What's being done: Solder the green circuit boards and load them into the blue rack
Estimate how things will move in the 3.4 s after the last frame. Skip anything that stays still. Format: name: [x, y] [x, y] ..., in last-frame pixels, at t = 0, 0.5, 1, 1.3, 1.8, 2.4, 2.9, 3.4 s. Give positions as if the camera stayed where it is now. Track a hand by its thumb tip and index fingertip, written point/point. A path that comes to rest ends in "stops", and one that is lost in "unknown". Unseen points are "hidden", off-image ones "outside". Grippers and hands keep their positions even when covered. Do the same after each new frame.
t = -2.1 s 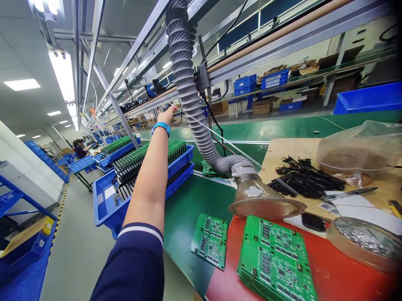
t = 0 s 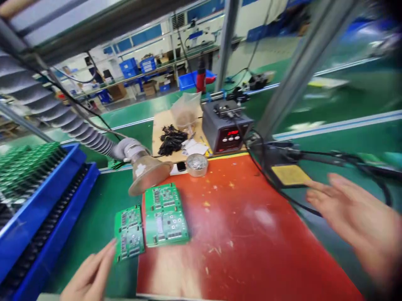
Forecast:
black soldering iron: [320, 157] [286, 170] [251, 184] [241, 190] [241, 190] [241, 193] [243, 193] [244, 198]
thin solder wire: hidden [145, 206] [158, 210] [161, 208] [164, 207] [167, 208] [168, 213] [171, 213]

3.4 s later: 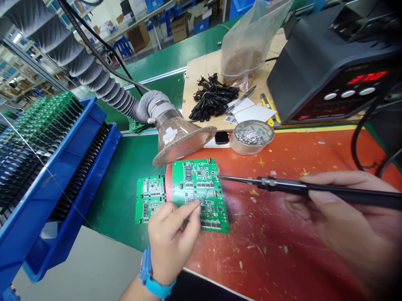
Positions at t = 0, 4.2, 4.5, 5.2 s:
black soldering iron: [311, 189] [316, 211] stops
thin solder wire: [205, 196] [213, 251] [215, 246] [214, 239]
left hand: [192, 212]/[198, 203] [194, 256]/[206, 246] [196, 253]/[208, 242] [196, 247]/[207, 236]
right hand: [304, 189]/[309, 182] [336, 213]/[322, 208] [335, 214]/[324, 209] [336, 215]/[322, 211]

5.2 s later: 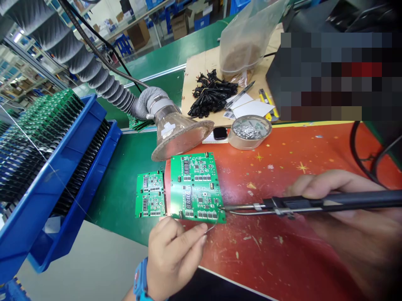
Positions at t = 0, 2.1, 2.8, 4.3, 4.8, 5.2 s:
black soldering iron: [311, 204] hidden [313, 198] hidden [300, 168] [306, 177]
thin solder wire: [211, 228] [211, 221] [179, 216] [141, 209] [152, 219] [177, 196]
green circuit board: [197, 187] [197, 187] [197, 187] [146, 193] [147, 189] [147, 189]
green circuit board: hidden hidden hidden [183, 197] [181, 198] [204, 193]
left hand: [194, 236]/[204, 225] [195, 229]/[206, 217] [170, 221]/[175, 231] [143, 218]/[129, 222] [162, 218]/[152, 232] [169, 205]/[171, 210]

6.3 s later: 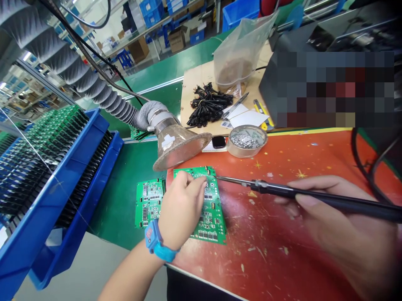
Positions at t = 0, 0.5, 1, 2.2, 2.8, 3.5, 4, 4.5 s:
black soldering iron: [305, 196] [304, 198] [304, 198] [302, 199] [301, 199] [300, 203] stops
thin solder wire: [210, 178] [209, 179] [204, 192] [212, 202] stops
left hand: [204, 186]/[206, 179] [202, 189]/[205, 173] [194, 202]/[199, 193] [204, 213]/[208, 208] [203, 211]/[207, 207] stops
right hand: [288, 193]/[293, 190] [289, 195]/[293, 193] [288, 194]/[291, 192] [287, 195]/[291, 192] [289, 198]/[293, 192] [295, 204]/[300, 197] [295, 202]/[303, 197] [291, 201]/[299, 198]

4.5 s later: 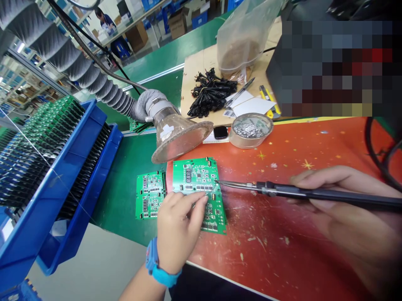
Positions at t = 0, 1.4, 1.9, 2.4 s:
black soldering iron: [305, 193] hidden [310, 224] [312, 227]
thin solder wire: [210, 191] [204, 212] [210, 210] [212, 212]
left hand: [202, 201]/[206, 196] [192, 225]/[200, 210] [201, 222]/[206, 212] [204, 225]/[208, 215]

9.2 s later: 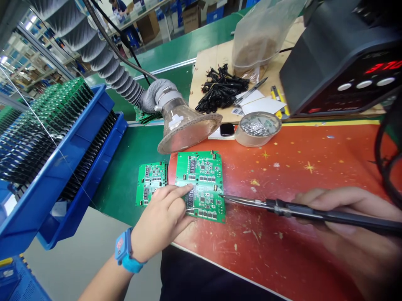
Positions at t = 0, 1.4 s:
thin solder wire: [192, 210] [126, 176]
green circuit board: [200, 186] [150, 183]
left hand: [196, 217]/[182, 221] [126, 186]/[135, 187]

